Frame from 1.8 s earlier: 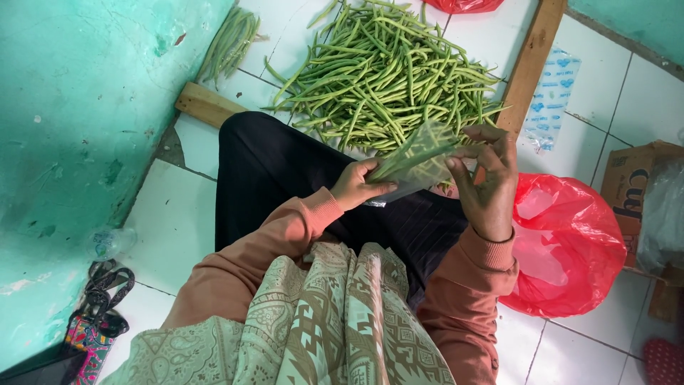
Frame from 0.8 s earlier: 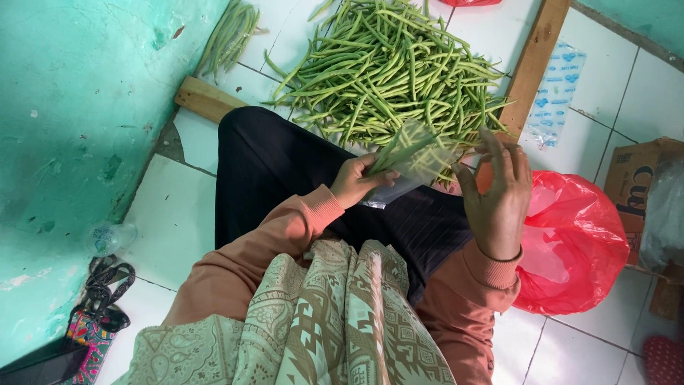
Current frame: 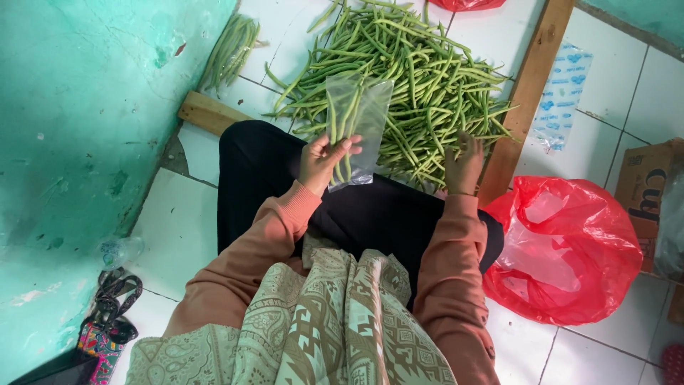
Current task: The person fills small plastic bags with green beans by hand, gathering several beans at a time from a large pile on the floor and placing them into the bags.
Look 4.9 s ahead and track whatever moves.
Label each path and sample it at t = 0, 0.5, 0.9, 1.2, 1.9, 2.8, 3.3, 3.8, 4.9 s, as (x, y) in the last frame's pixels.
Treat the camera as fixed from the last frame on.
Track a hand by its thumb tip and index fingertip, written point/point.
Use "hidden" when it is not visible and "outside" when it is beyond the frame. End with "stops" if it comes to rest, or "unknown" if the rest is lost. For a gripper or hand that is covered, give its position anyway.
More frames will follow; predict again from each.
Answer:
clear plastic bag of green beans: (355, 128) (357, 124) (366, 127) (385, 134) (397, 159) (398, 165) (399, 195) (360, 132) (374, 127)
green bean: hidden hidden (465, 151) (533, 154) (479, 172) (403, 171) hidden hidden hidden
left hand: (351, 140)/(353, 135) (354, 132)/(356, 128) (361, 138)/(362, 134) (369, 153)/(368, 154) (374, 170)/(375, 164) (379, 177)/(381, 170) (398, 215)/(402, 196) (365, 157)/(359, 148) (370, 151)/(368, 148)
right hand: (452, 146)/(463, 131) (441, 161)/(446, 152) (470, 151)/(472, 149) (581, 180)/(568, 173) (523, 175)/(510, 172) (418, 184)/(427, 168) (418, 163)/(426, 164) (428, 131)/(431, 124) (470, 146)/(472, 139)

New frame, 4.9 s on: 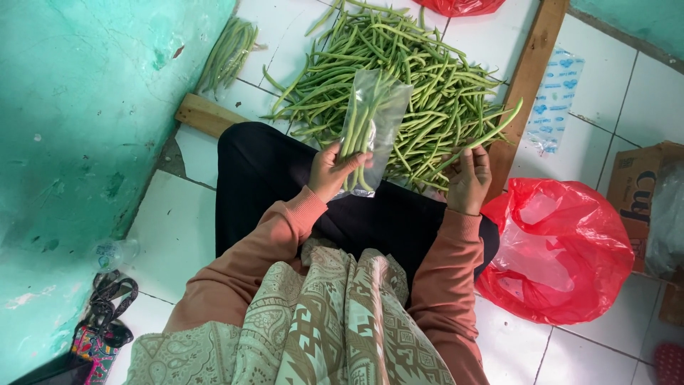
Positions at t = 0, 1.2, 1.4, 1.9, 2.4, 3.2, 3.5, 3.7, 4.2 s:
clear plastic bag of green beans: (373, 130) (395, 174) (393, 173) (399, 169) (382, 139) (381, 133) (382, 137) (383, 140) (395, 167)
green bean: (486, 138) (407, 178) (398, 177) (399, 170) hidden hidden hidden hidden hidden
green bean: hidden hidden hidden hidden hidden (433, 166) (433, 168) (471, 158) (556, 185)
left hand: (369, 154)/(367, 151) (367, 174)/(366, 167) (370, 176)/(367, 168) (370, 173)/(368, 167) (364, 163)/(363, 153) (372, 159)/(373, 153) (374, 164)/(374, 158) (371, 164)/(369, 161) (373, 183)/(372, 173)
right hand: (466, 149)/(468, 143) (463, 181)/(458, 184) (440, 181)/(445, 178) (457, 164)/(445, 163) (445, 160)/(447, 153) (423, 168)/(427, 164) (432, 168)/(429, 162) (453, 166)/(454, 160) (520, 172)/(529, 168)

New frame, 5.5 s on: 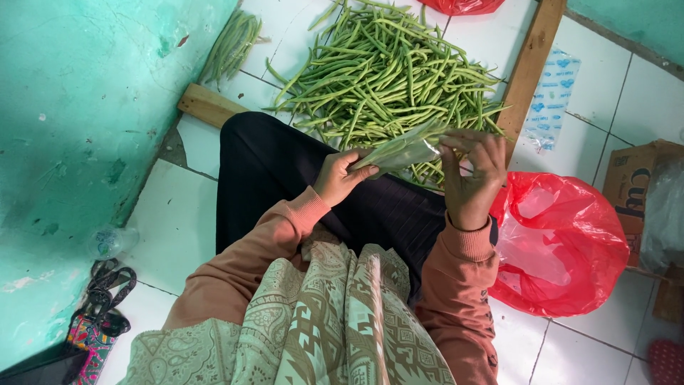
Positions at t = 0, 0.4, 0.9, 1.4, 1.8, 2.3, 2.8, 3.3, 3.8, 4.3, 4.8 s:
clear plastic bag of green beans: (400, 152) (374, 117) (372, 115) (377, 121) (394, 141) (399, 156) (395, 152) (399, 160) (399, 159) (399, 160) (401, 169)
green bean: hidden hidden hidden (471, 150) (559, 151) (535, 148) (447, 147) (428, 156) (405, 159) hidden hidden
left hand: (376, 167)/(375, 161) (361, 144)/(358, 141) (364, 138)/(362, 137) (372, 141)/(372, 140) (378, 165)/(380, 153) (381, 177)/(378, 173) (375, 171)/(374, 167) (375, 178)/(373, 175) (373, 177)/(375, 169) (373, 178)/(375, 174) (386, 178)/(393, 177)
right hand: (438, 141)/(443, 138) (425, 134)/(429, 127) (406, 156)/(409, 151) (474, 148)/(476, 143) (569, 156)/(569, 147) (520, 141)/(524, 141) (452, 149)/(454, 132) (464, 148)/(477, 143) (435, 152)/(437, 148) (438, 149)/(447, 136) (395, 185)/(394, 171)

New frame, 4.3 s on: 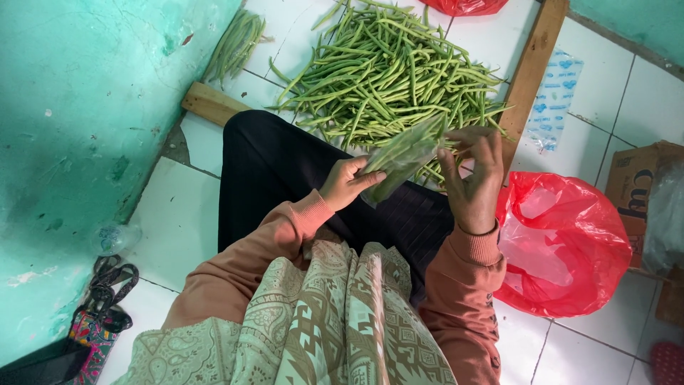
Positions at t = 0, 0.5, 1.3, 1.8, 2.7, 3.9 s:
clear plastic bag of green beans: (401, 157) (403, 166) (398, 140) (414, 163) (402, 187) (396, 184)
left hand: (375, 175)/(377, 171) (388, 175)/(395, 174) (397, 174)/(405, 160) (404, 172)/(403, 184) (423, 172)/(425, 145) (432, 140)/(433, 124)
right hand: (440, 145)/(449, 132) (397, 182)/(396, 168) (384, 191)/(393, 164) (396, 205)/(407, 182) (367, 222)/(371, 210) (367, 229)/(369, 215)

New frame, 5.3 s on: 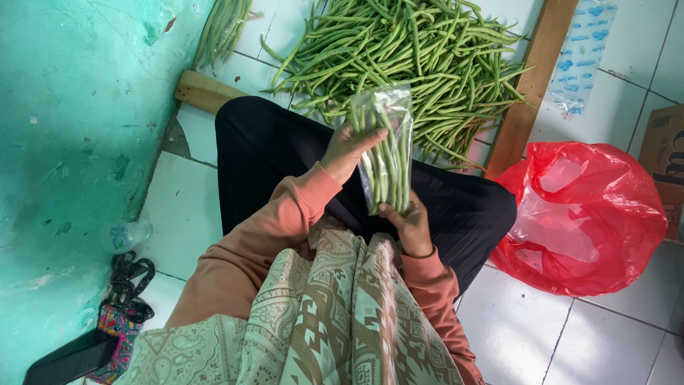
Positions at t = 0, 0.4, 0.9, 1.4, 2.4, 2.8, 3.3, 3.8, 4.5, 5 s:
clear plastic bag of green beans: (385, 150) (400, 146) (406, 124) (302, 50) (218, 47) (227, 36) stops
left hand: (389, 133)/(391, 121) (371, 129)/(370, 118) (355, 93)/(355, 86) (218, 42)/(195, 8) (209, 80)/(188, 72) (226, 68)/(215, 53) (383, 172)/(385, 159) (387, 167)/(386, 157) (520, 241)/(546, 224) (523, 238)/(523, 225)
right hand: (379, 203)/(388, 189) (446, 183)/(449, 171) (465, 150)/(461, 140) (351, 35)/(351, 24) (252, 83)/(250, 74) (327, 129)/(321, 120) (405, 167)/(410, 159) (419, 161)/(426, 152) (487, 238)/(498, 226) (515, 212)/(554, 200)

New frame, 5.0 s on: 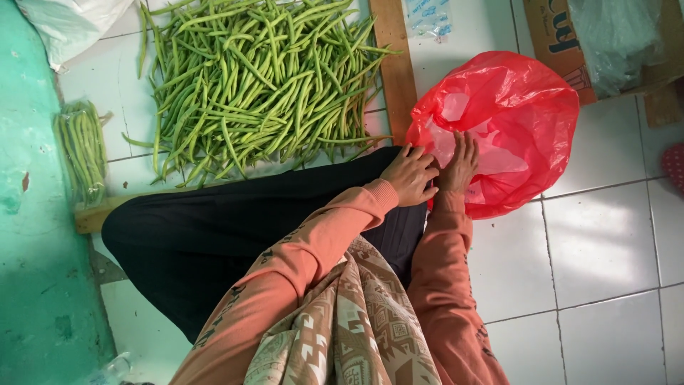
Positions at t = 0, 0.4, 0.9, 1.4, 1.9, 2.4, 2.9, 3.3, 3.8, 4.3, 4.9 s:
empty clear plastic bag: (470, 153) (471, 158) (404, 180) (386, 210) (379, 198) (387, 198) (388, 201) (387, 204) (401, 193) (382, 219) (392, 211)
left hand: (437, 189)/(435, 174) (405, 187)/(407, 151) (330, 219)/(336, 203) (338, 215)/(346, 219) (334, 219)/(341, 208) (355, 262)/(358, 258) (349, 230)/(349, 207) (357, 236)/(355, 236) (358, 240)/(354, 238) (355, 253)/(352, 252) (353, 253)/(351, 251)
right hand: (434, 158)/(457, 131) (447, 154)/(451, 147) (384, 210)/(388, 205) (306, 270)/(304, 226) (414, 174)/(432, 148) (433, 155)/(445, 157) (450, 163)/(446, 157) (437, 163)/(442, 157) (324, 282)/(317, 234) (390, 176)/(391, 147) (429, 178)/(434, 186)

